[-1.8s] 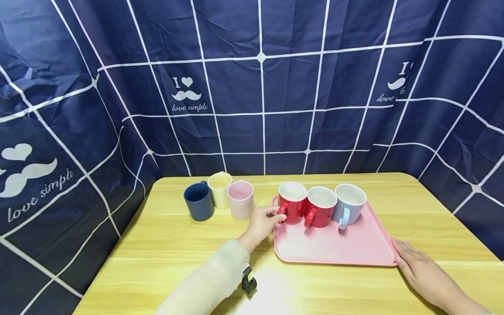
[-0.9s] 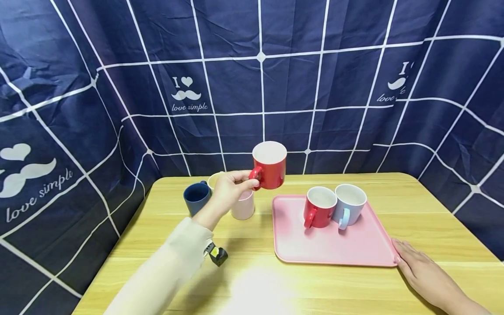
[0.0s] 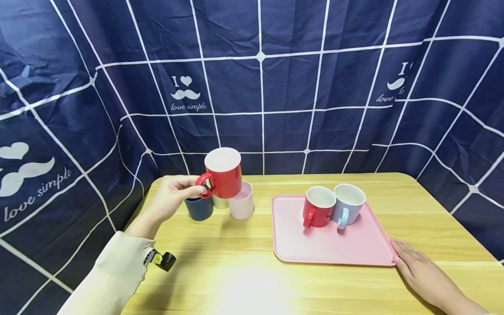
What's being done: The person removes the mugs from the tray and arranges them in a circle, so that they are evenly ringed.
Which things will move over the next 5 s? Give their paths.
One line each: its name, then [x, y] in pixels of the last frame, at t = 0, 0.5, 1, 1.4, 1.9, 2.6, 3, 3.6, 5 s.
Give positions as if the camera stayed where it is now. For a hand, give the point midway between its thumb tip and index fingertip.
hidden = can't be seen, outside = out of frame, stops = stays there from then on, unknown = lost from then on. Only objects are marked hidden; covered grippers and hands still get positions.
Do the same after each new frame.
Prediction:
red mug: [224, 172] [211, 195] [200, 215] [194, 222] [193, 224] [190, 223] stops
left hand: [211, 187] [194, 209] [180, 227] [174, 234] [173, 235] [172, 233] [172, 231] [172, 228] [188, 150]

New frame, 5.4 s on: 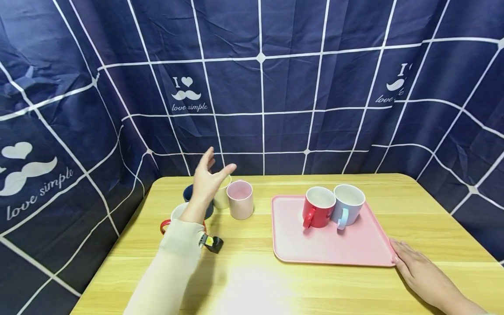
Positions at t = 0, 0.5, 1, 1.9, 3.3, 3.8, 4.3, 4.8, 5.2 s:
red mug: [319, 207] [319, 207] [319, 207] [319, 207] [307, 173] [276, 165] [247, 175] [232, 196] [226, 212]
left hand: [229, 156] [274, 178] [299, 196] [324, 221] [306, 188] [273, 178] [241, 189] [222, 209] [215, 227]

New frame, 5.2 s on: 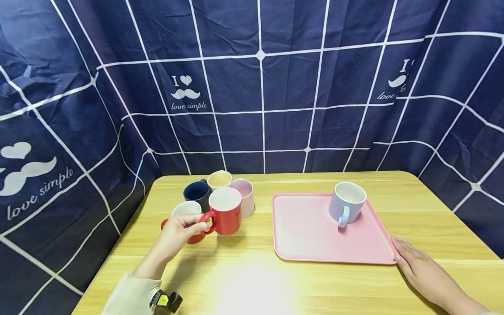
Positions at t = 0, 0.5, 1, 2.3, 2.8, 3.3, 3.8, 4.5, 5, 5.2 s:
red mug: [226, 211] [219, 223] [215, 229] [209, 234] [208, 238] stops
left hand: [215, 226] [209, 239] [205, 246] [199, 249] [194, 243] [178, 213] [173, 175] [209, 147] [260, 147] [279, 155]

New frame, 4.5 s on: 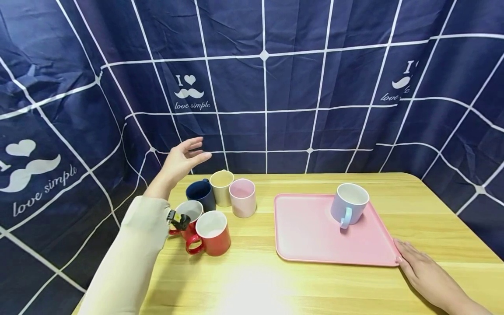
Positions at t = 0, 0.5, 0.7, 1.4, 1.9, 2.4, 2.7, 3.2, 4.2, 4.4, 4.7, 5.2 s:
light blue mug: [350, 204] [350, 204] [350, 204] [350, 204] [350, 204] [350, 204] [350, 204] [351, 205] [340, 190] [333, 188] [319, 188] [298, 200]
left hand: [212, 146] [263, 147] [282, 155] [332, 195] [354, 216] [361, 223] [360, 223] [357, 223] [345, 207] [337, 205] [322, 207] [300, 219]

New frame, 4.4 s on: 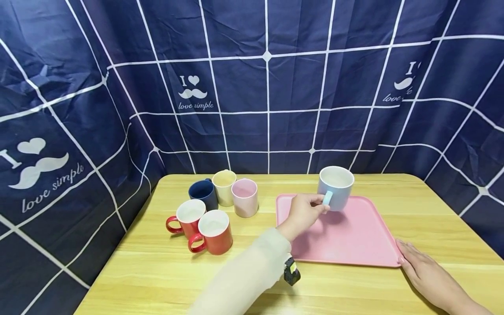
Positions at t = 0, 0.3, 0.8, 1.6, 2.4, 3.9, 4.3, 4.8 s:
light blue mug: [335, 188] [321, 188] [300, 199] [269, 214] [253, 221] [245, 219] stops
left hand: [338, 205] [324, 207] [301, 218] [274, 237] [263, 244] [259, 242] [258, 242] [257, 239]

